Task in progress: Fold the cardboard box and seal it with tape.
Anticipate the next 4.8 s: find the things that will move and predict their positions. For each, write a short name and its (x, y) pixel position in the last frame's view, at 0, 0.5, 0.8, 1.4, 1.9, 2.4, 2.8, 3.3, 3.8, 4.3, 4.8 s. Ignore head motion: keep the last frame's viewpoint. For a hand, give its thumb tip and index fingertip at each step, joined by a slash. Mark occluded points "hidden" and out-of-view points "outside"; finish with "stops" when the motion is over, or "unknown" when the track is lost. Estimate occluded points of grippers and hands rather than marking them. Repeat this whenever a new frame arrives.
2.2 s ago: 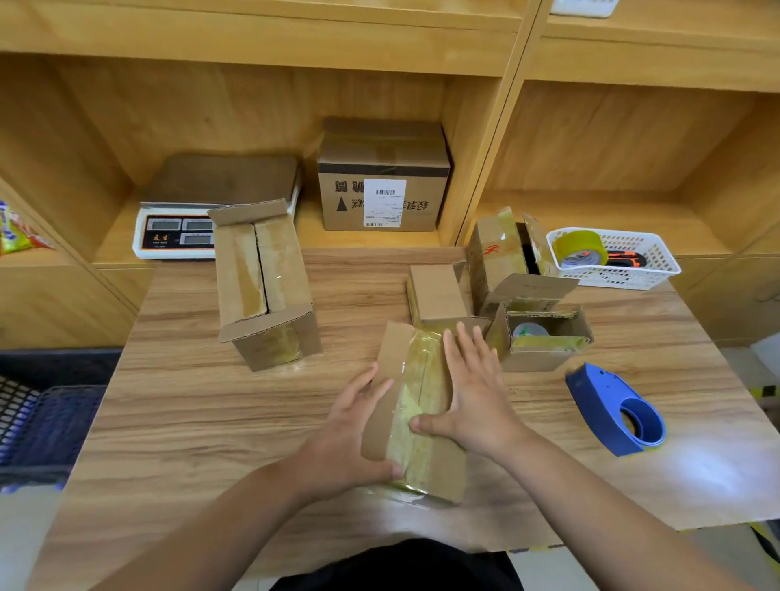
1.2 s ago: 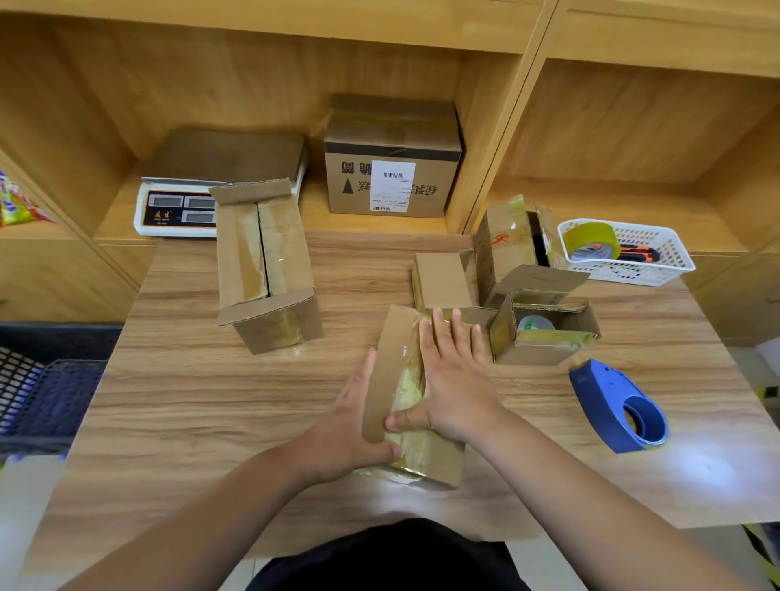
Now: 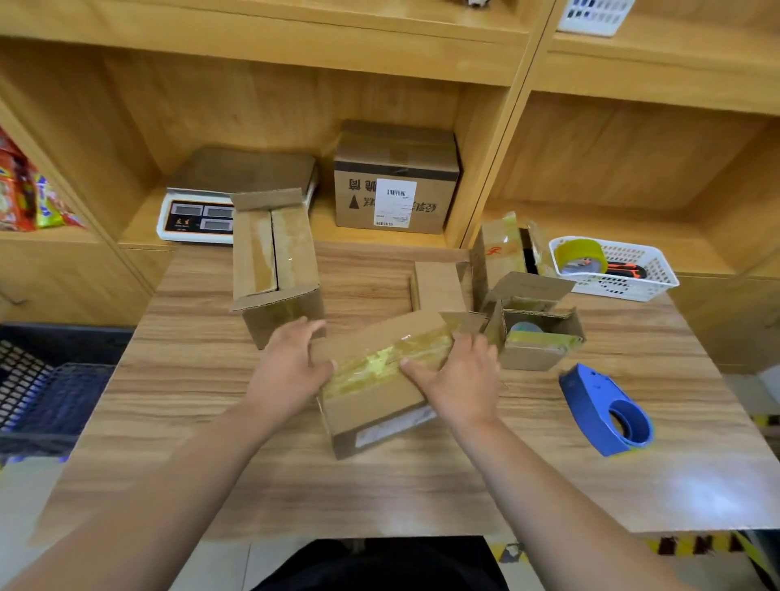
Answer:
taped cardboard box with shipping label: (384, 381) (387, 393) (386, 394) (387, 395) (402, 363) (385, 381) (383, 394) stops
left hand: (332, 362)/(321, 318) (378, 358)/(343, 346) (377, 353)/(346, 341) (367, 351)/(346, 338) (363, 372)/(337, 350) (319, 335)/(346, 337) (382, 407)/(388, 319) (383, 431)/(406, 313) (405, 389)/(432, 312) (425, 325)/(428, 319) (416, 308)/(423, 314)
right hand: (404, 358)/(455, 339) (414, 352)/(448, 352) (447, 342)/(437, 348) (450, 361)/(435, 360) (423, 332)/(432, 308) (354, 403)/(354, 383) (372, 427)/(438, 329) (380, 391)/(436, 317) (395, 366)/(432, 332) (427, 329)/(436, 337) (410, 327)/(438, 336)

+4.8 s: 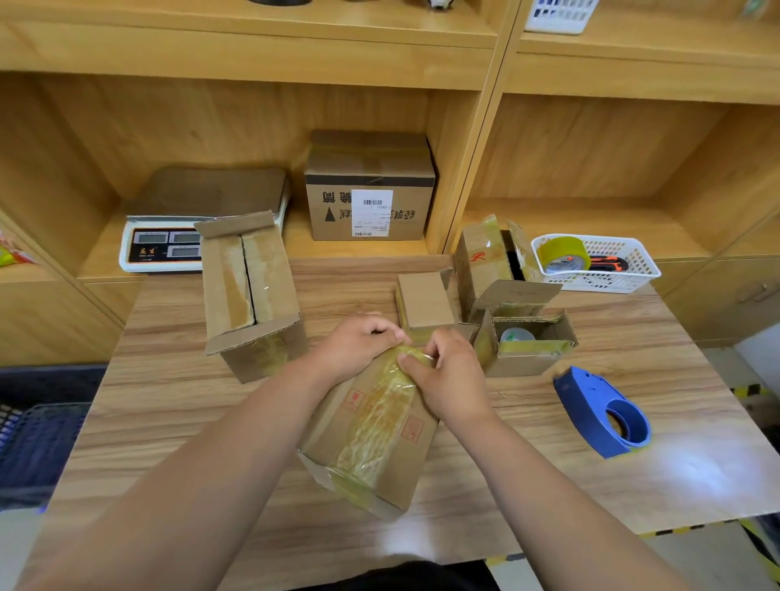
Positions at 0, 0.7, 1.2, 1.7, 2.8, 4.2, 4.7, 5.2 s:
taped cardboard box with shipping label: (373, 430) (374, 428) (373, 432) (372, 429) (365, 437) (387, 399) (385, 402) (377, 398)
left hand: (405, 333)/(413, 339) (398, 362)/(407, 345) (404, 341)/(398, 345) (391, 324)/(396, 340) (379, 324)/(384, 340) (347, 391)/(335, 374) (352, 388)/(338, 375) (357, 410)/(339, 379)
right hand: (400, 354)/(430, 363) (440, 341)/(424, 359) (415, 349)/(424, 361) (401, 337)/(416, 357) (363, 412)/(394, 349) (378, 442)/(366, 428) (423, 377)/(422, 369) (400, 348)/(445, 313)

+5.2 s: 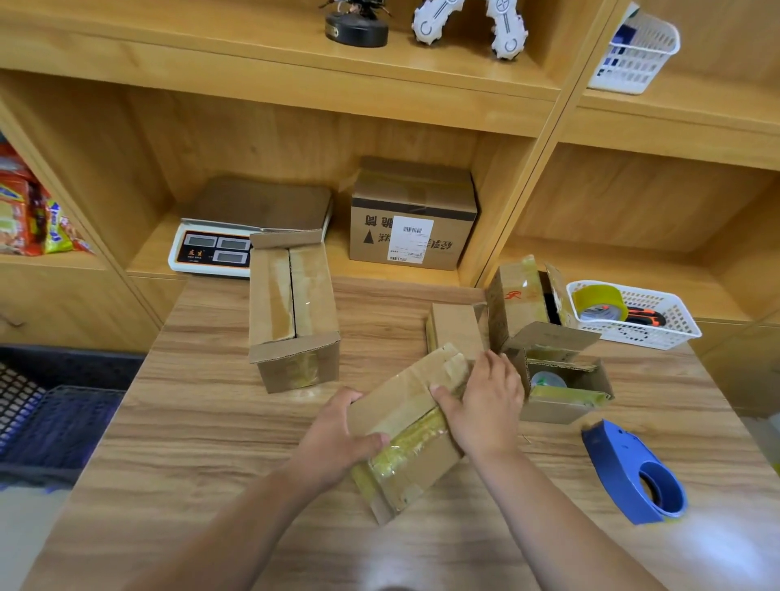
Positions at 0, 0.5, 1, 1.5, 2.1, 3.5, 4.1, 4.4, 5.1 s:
taped cardboard box with shipping label: (408, 429) (407, 442) (407, 456) (403, 460) (412, 459) (410, 465) (407, 466) (395, 486) (394, 465)
left hand: (390, 438)/(373, 404) (366, 430)/(369, 394) (365, 425)/(371, 390) (423, 411)/(383, 390) (421, 405)/(384, 397) (332, 413)/(342, 399) (354, 466)/(344, 439) (339, 420)/(324, 456) (334, 449)/(344, 444)
right hand: (435, 380)/(483, 350) (444, 395)/(473, 402) (474, 420)/(493, 453) (422, 396)/(465, 372) (471, 402)/(469, 389) (509, 434)/(487, 436) (474, 515)/(460, 469) (467, 468)/(455, 475) (472, 454)/(453, 464)

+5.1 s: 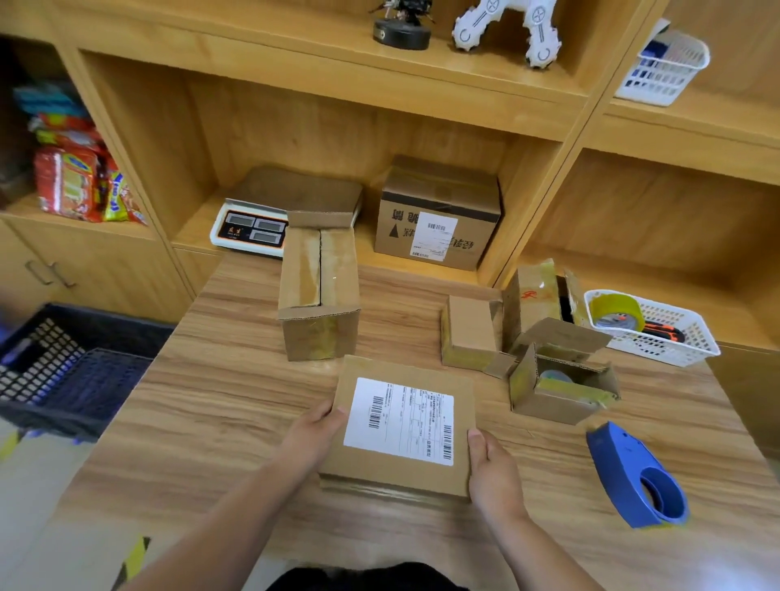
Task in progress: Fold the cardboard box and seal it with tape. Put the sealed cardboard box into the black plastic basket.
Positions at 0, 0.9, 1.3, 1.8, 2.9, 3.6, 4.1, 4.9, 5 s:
taped cardboard box with shipping label: (400, 429) (360, 534) (202, 577) outside outside outside outside (69, 353) (70, 353)
left hand: (346, 406)/(355, 405) (288, 588)/(283, 554) outside outside outside outside outside (60, 353)/(63, 345) (60, 354)/(64, 345)
right hand: (474, 427)/(455, 435) (422, 484)/(419, 496) (296, 509)/(278, 516) outside outside outside (3, 339)/(44, 327) (71, 366)/(85, 355) (71, 368)/(86, 356)

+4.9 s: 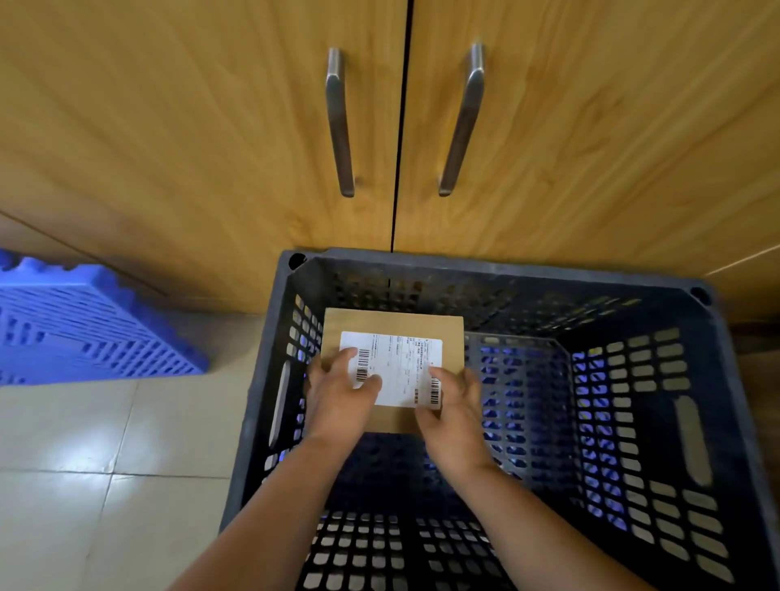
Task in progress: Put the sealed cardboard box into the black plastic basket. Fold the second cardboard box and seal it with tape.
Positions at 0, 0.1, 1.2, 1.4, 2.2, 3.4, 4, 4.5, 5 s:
taped cardboard box with shipping label: (392, 368) (392, 368) (411, 362) stops

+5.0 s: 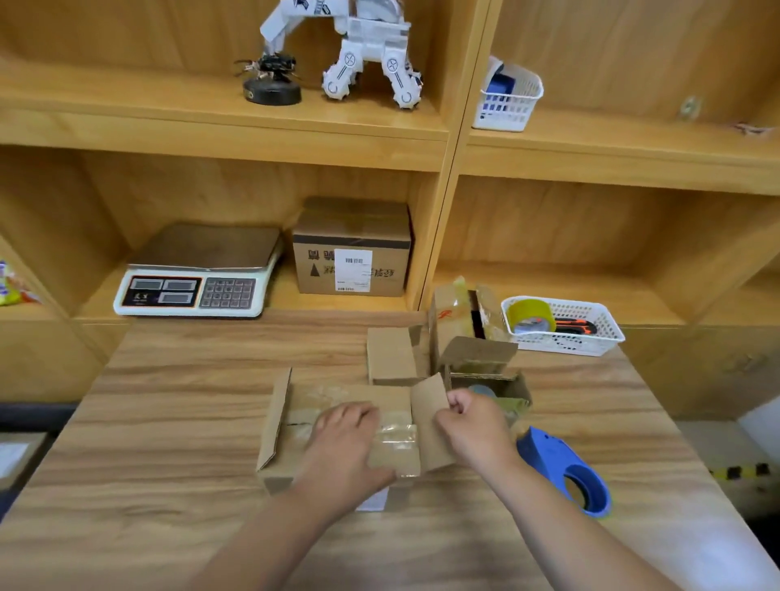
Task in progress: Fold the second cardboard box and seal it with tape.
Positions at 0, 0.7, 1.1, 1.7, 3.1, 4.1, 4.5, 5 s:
cardboard box with loose flaps and red packet inside: (347, 439) (356, 434) (354, 435) (357, 448) (355, 435) (352, 452) (351, 464) (346, 463)
left hand: (400, 466)/(382, 399) (407, 441)/(388, 462) (403, 462)/(394, 465) (349, 484)/(277, 408) (366, 492)/(322, 423) (312, 441)/(258, 382) (314, 446)/(306, 376) (314, 442)/(304, 382)
right hand: (444, 418)/(442, 424) (440, 393)/(443, 371) (418, 389)/(407, 369) (390, 429)/(385, 392) (396, 357)/(407, 354) (378, 433)/(383, 424) (335, 433)/(337, 388) (317, 439)/(320, 390)

